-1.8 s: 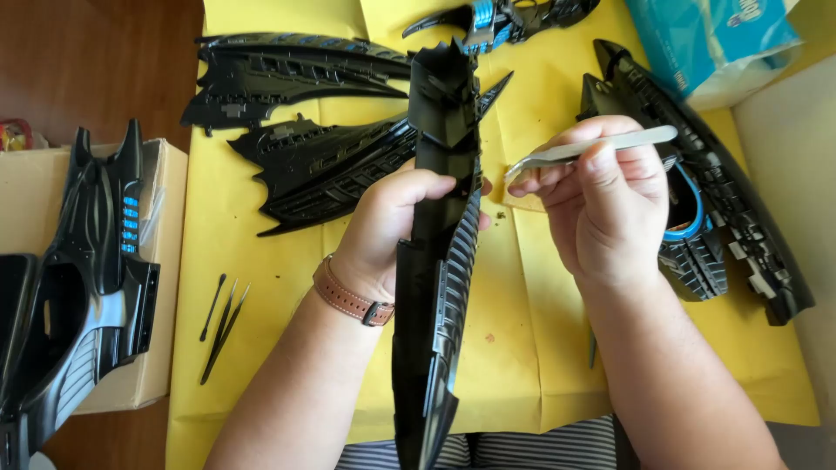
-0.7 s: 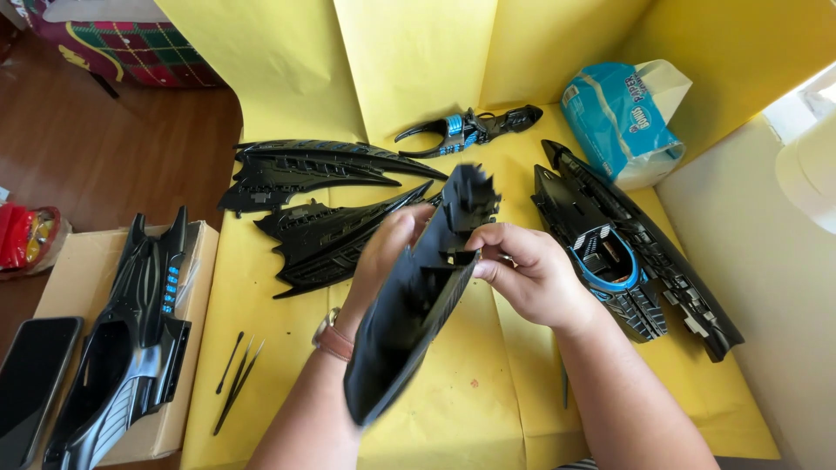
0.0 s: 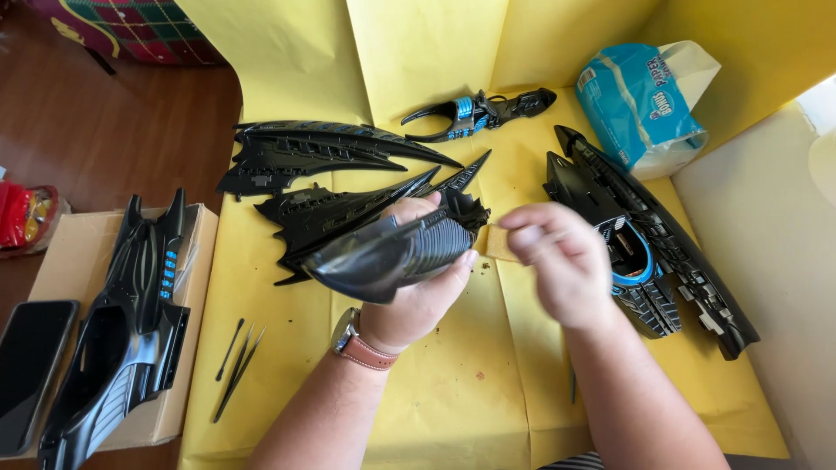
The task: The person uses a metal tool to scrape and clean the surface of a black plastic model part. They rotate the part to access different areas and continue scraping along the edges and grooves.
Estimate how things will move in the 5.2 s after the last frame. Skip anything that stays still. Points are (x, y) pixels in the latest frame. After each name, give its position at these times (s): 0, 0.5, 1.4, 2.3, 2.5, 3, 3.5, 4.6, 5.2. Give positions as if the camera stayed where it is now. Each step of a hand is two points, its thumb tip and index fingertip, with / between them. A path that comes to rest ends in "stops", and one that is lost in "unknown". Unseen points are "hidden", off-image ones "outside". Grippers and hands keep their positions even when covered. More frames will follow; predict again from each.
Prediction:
long black ribbed model hull part: (411, 248) (410, 235) (431, 257) (446, 261) (449, 262) (448, 266) (442, 267) (453, 274) (457, 282)
silver curved-tip metal tweezers: (546, 238) (571, 214) (572, 250) (571, 284) (570, 282) (574, 274) (573, 269) (581, 244) (581, 238)
left hand: (473, 252)/(438, 225) (464, 248)/(433, 205) (492, 259)/(451, 241) (486, 258)/(450, 249) (486, 263)/(450, 251) (482, 263)/(451, 251) (488, 258)/(452, 250) (485, 268)/(458, 253) (470, 262)/(463, 255)
right hand: (515, 231)/(504, 224) (578, 220)/(564, 204) (557, 250)/(539, 234) (530, 272)/(529, 253) (529, 271)/(527, 252) (533, 265)/(530, 251) (532, 262)/(526, 251) (543, 246)/(535, 240) (543, 248)/(532, 243)

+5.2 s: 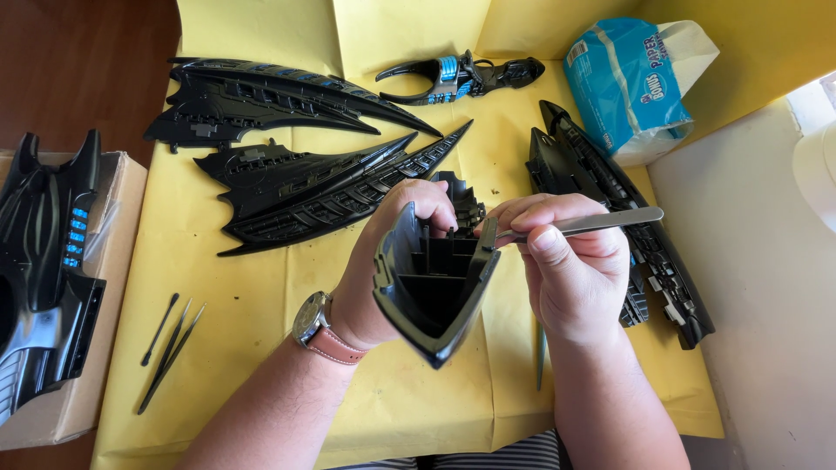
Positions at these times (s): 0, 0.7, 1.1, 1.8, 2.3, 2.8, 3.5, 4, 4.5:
long black ribbed model hull part: (441, 268) (437, 263) (442, 264) (447, 271) (452, 270) (443, 262) (418, 265) (411, 278) (403, 277)
silver curved-tip metal tweezers: (581, 225) (580, 218) (581, 219) (587, 232) (588, 239) (580, 261) (585, 226) stops
left hand: (460, 246)/(449, 236) (466, 243)/(447, 234) (465, 243)/(449, 234) (460, 241)/(448, 234) (465, 242)/(447, 233) (469, 241)/(445, 232) (496, 254)/(447, 242) (497, 267)/(449, 240) (492, 268)/(449, 224)
right hand: (538, 233)/(524, 226) (546, 222)/(530, 216) (544, 222)/(527, 218) (538, 238)/(522, 231) (527, 248)/(517, 240) (519, 258)/(510, 243) (555, 226)/(532, 217) (546, 212)/(525, 208) (549, 218)/(526, 221)

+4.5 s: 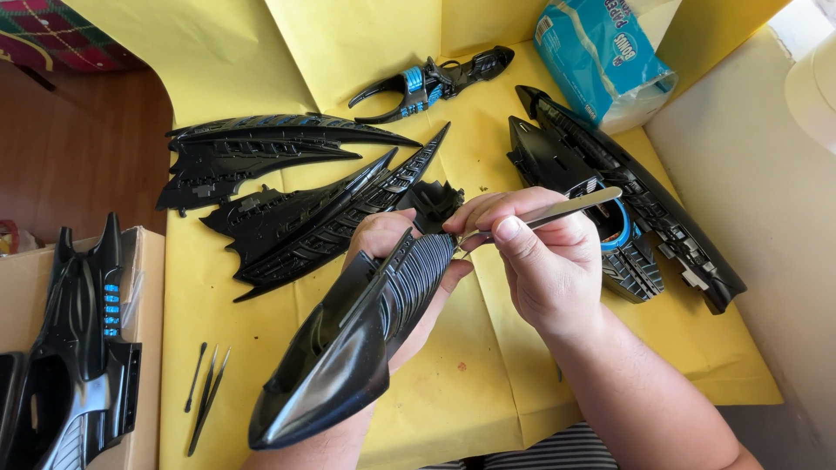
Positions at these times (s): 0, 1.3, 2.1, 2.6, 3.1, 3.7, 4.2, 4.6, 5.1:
long black ribbed model hull part: (385, 296) (379, 282) (376, 283) (377, 284) (377, 278) (381, 301) (383, 306) stops
silver curved-tip metal tweezers: (541, 215) (547, 233) (543, 242) (539, 252) (552, 208) (561, 231) stops
left hand: (472, 271)/(420, 237) (457, 258)/(432, 235) (456, 255)/(411, 217) (456, 247)/(434, 245) (453, 259)/(412, 232) (456, 270)/(423, 252) (461, 270)/(424, 259) stops
right hand: (497, 218)/(481, 224) (505, 237)/(483, 234) (499, 249)/(477, 246) (492, 259)/(473, 250) (529, 213)/(500, 208) (529, 236)/(494, 232) stops

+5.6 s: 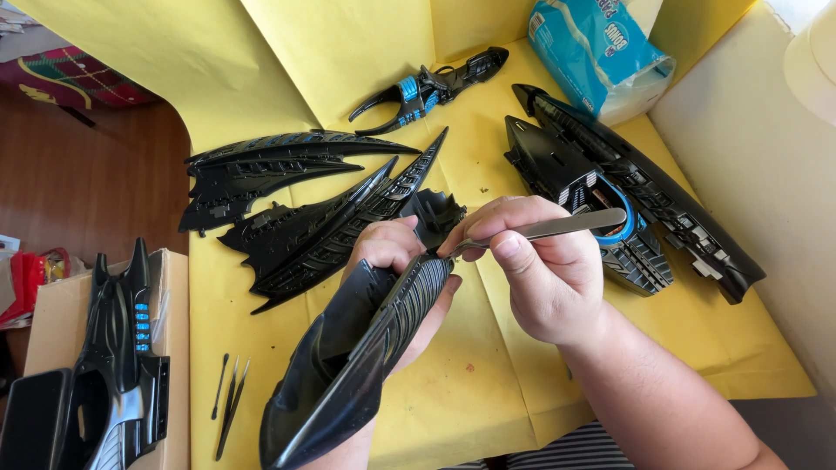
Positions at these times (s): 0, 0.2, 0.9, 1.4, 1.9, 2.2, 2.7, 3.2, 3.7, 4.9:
silver curved-tip metal tweezers: (539, 230) (538, 229) (540, 229) (539, 226) (534, 216) (532, 216) (533, 217) (532, 216) (525, 213) (527, 250)
left hand: (455, 280)/(411, 270) (454, 281)/(412, 271) (455, 281)/(411, 272) (459, 279)/(414, 270) (460, 280)/(411, 273) (458, 280)/(413, 274) (460, 282)/(411, 273) (461, 276)/(411, 271) (460, 279)/(412, 271) (455, 252)/(415, 253)
right hand: (499, 237)/(472, 241) (498, 238)/(472, 240) (500, 238)/(477, 238) (500, 235)/(478, 242) (500, 225)/(475, 235) (498, 225)/(476, 236) (498, 226)/(478, 241) (496, 226)/(478, 237) (493, 220)/(473, 239) (485, 256)/(464, 257)

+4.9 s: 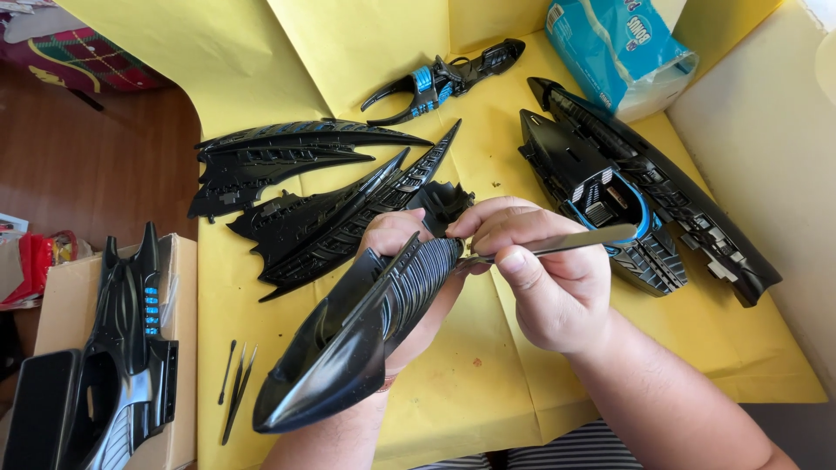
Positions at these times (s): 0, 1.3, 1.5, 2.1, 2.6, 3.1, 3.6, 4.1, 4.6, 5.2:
long black ribbed model hull part: (389, 294) (396, 309) (394, 309) (390, 305) (360, 264) (331, 250) (374, 262) (373, 259) (399, 275) (276, 236)
silver curved-tip metal tweezers: (547, 245) (554, 213) (553, 214) (545, 233) (561, 198) (504, 245) (500, 231) (493, 247) (506, 243) (477, 247)
left hand: (469, 246)/(430, 245) (474, 270)/(433, 257) (476, 273)/(435, 258) (483, 256)/(436, 249) (448, 250)/(428, 244) (435, 250)/(404, 215) (440, 258)/(401, 218) (442, 258)/(410, 220) (476, 272)/(419, 267) (397, 246)/(364, 218)
right hand: (505, 250)/(482, 250) (522, 219)/(496, 232) (522, 219)/(496, 236) (508, 240)/(488, 254) (569, 195)/(523, 195) (448, 264)/(449, 213) (465, 224)/(452, 209) (448, 268)/(448, 219) (464, 261)/(456, 222) (433, 251)/(437, 192)

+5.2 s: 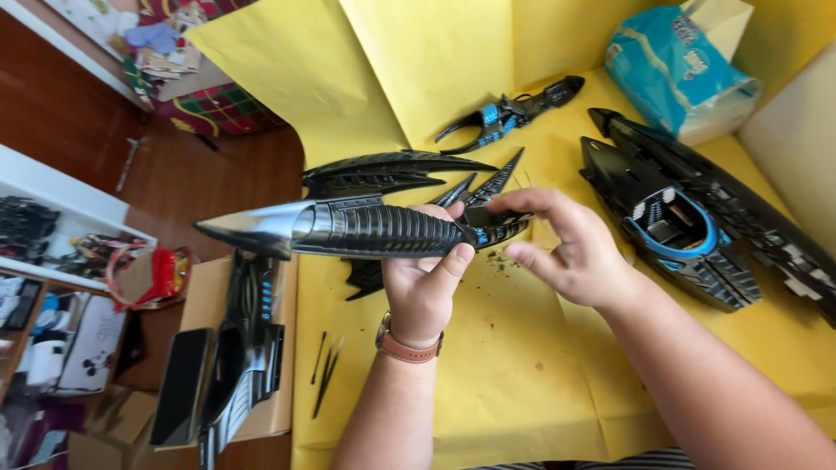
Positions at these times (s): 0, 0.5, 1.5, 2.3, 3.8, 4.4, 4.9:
long black ribbed model hull part: (379, 231) (367, 221) (372, 210) (372, 212) (526, 216) (534, 300) (505, 331)
silver curved-tip metal tweezers: (539, 248) (520, 252) (529, 251) (526, 252) (731, 260) (723, 398) (639, 398)
left hand: (471, 243)/(446, 219) (404, 239)/(404, 200) (468, 238)/(400, 192) (387, 248)/(403, 194) (449, 293)/(451, 226) (470, 320)/(524, 267) (481, 342)/(516, 301)
right hand: (500, 249)/(505, 200) (483, 254)/(489, 224) (488, 260)/(491, 226) (485, 261)/(488, 227) (735, 277)/(671, 253) (711, 410)/(691, 383) (607, 395)/(614, 379)

